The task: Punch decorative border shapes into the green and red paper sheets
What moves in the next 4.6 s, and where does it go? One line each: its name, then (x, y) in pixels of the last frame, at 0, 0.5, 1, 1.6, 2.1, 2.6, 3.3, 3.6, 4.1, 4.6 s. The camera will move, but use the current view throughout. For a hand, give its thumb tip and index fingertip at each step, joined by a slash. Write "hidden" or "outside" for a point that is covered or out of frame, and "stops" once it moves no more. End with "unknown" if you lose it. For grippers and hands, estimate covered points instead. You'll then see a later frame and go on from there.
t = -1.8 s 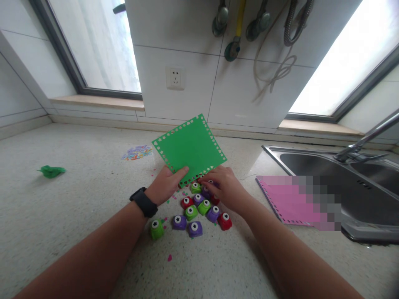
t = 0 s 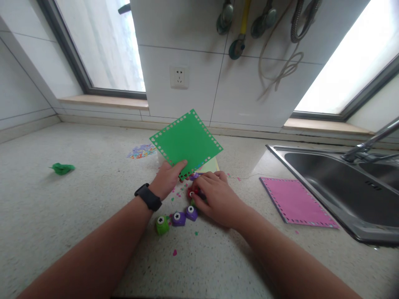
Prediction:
green paper sheet: (186, 144) (187, 145) (180, 139) (179, 142) (180, 141) (181, 142) (185, 142) (190, 146) (194, 149) (195, 151)
red craft punch: (193, 194) (193, 195) (220, 161) (240, 159) (236, 162) (235, 163) (231, 160) (227, 162) (224, 166) (224, 168)
left hand: (189, 159)/(191, 160) (191, 160)/(194, 160) (188, 158)/(188, 161) (188, 161)/(189, 167) (189, 160)/(189, 166) (189, 161)/(191, 169) (192, 163)/(191, 165) (196, 166)/(196, 159) (199, 167)/(199, 163) (200, 167)/(199, 162)
right hand: (193, 196)/(193, 194) (192, 196)/(192, 195) (227, 157)/(226, 160) (234, 166)/(247, 154) (229, 170)/(241, 157) (229, 170)/(241, 157) (231, 160)/(228, 156) (229, 160)/(224, 162) (226, 161)/(224, 170) (224, 162)/(222, 171)

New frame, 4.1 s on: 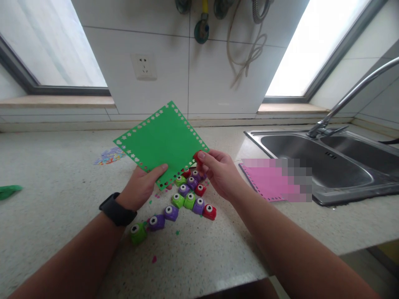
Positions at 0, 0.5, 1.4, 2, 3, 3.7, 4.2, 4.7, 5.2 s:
red craft punch: (198, 158) (198, 160) (198, 160) (198, 160) (203, 158) (207, 181) (197, 183) stops
left hand: (170, 163)/(172, 159) (171, 163)/(172, 158) (173, 163)/(174, 153) (173, 163)/(175, 152) (166, 159)/(170, 154) (165, 159)/(169, 155) (165, 159)/(169, 158) (164, 158)/(168, 152) (164, 158)/(169, 153)
right hand: (197, 152)/(198, 162) (196, 153)/(196, 163) (195, 153)/(198, 163) (195, 154)/(198, 165) (201, 153)/(199, 160) (205, 173)/(214, 184) (195, 181)/(196, 184) (203, 175)/(200, 177) (205, 189)/(194, 188)

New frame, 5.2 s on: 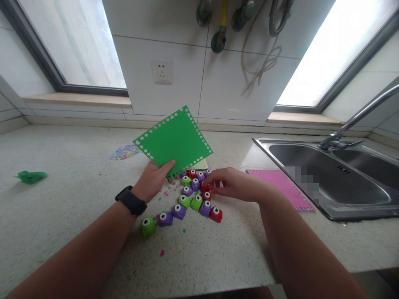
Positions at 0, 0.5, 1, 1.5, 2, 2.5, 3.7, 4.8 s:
green paper sheet: (175, 143) (174, 143) (177, 143) (176, 144) (171, 140) (166, 139) (168, 138) (173, 143)
purple craft punch: (179, 211) (179, 211) (179, 211) (178, 224) (216, 154) (222, 151) (222, 152) (213, 157)
left hand: (177, 159)/(180, 154) (176, 159)/(179, 156) (178, 160)/(182, 157) (178, 159)/(182, 159) (177, 157)/(177, 162) (176, 158)/(178, 164) (178, 159)/(178, 166) (180, 160)/(181, 152)
right hand: (213, 191)/(202, 189) (208, 213)/(207, 204) (181, 222)/(182, 205) (184, 228)/(179, 222) (218, 154)/(226, 155) (220, 154)/(226, 145) (219, 154)/(226, 149) (213, 156)/(209, 155)

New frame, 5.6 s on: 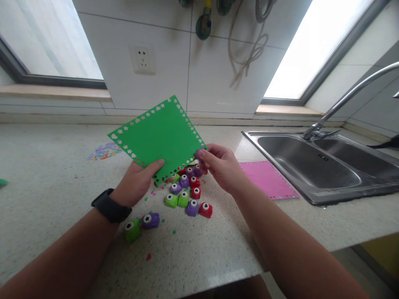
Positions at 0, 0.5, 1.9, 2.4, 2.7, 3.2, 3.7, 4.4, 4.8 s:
green paper sheet: (160, 140) (160, 140) (161, 141) (158, 138) (157, 137) (156, 137) (161, 141) (163, 146) (164, 146)
purple craft punch: (199, 154) (200, 156) (198, 156) (210, 149) (206, 155) (210, 172) (213, 174) stops
right hand: (197, 151)/(199, 159) (196, 151)/(200, 162) (196, 152)/(201, 160) (210, 141)/(207, 147) (202, 153)/(204, 159) (206, 170)/(211, 175) (211, 149)/(208, 156) (200, 159)/(204, 167) (199, 160)/(203, 167)

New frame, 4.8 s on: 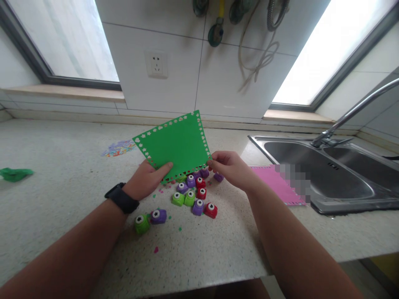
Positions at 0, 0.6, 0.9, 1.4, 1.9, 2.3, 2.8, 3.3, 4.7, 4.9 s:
green paper sheet: (175, 147) (171, 143) (171, 143) (171, 142) (171, 142) (167, 140) (162, 139) (162, 138) (166, 140) (167, 141)
purple craft punch: (196, 174) (196, 174) (196, 174) (196, 174) (196, 174) (212, 147) (218, 145) (216, 147) (212, 152) (212, 153)
left hand: (175, 161)/(179, 155) (174, 160)/(174, 154) (174, 159)/(175, 152) (173, 159)/(175, 153) (171, 157)/(175, 156) (170, 155)/(172, 151) (169, 156)/(171, 160) (169, 157)/(171, 155) (174, 158)/(177, 152) (174, 159)/(178, 151)
right hand: (206, 161)/(210, 169) (205, 168)/(205, 172) (202, 172)/(203, 176) (202, 172)/(201, 174) (196, 172)/(195, 171) (214, 147)/(216, 145) (217, 147)/(215, 141) (212, 151)/(209, 145) (209, 151)/(206, 154) (209, 152)/(206, 156)

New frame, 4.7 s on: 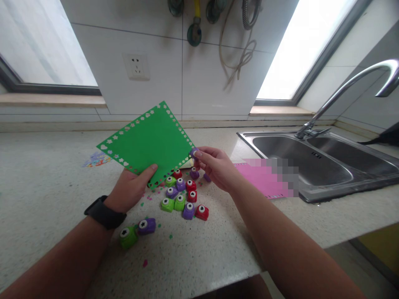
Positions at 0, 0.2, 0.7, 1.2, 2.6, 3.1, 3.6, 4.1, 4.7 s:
purple craft punch: (195, 154) (195, 154) (196, 154) (196, 154) (196, 154) (197, 155) (203, 150) (206, 156) hidden
right hand: (194, 152)/(192, 156) (194, 153)/(192, 158) (193, 154)/(192, 157) (193, 155)/(193, 157) (194, 154)/(194, 160) (194, 153)/(195, 161) (203, 147)/(201, 150) (204, 153)/(205, 160) (200, 168)/(200, 175)

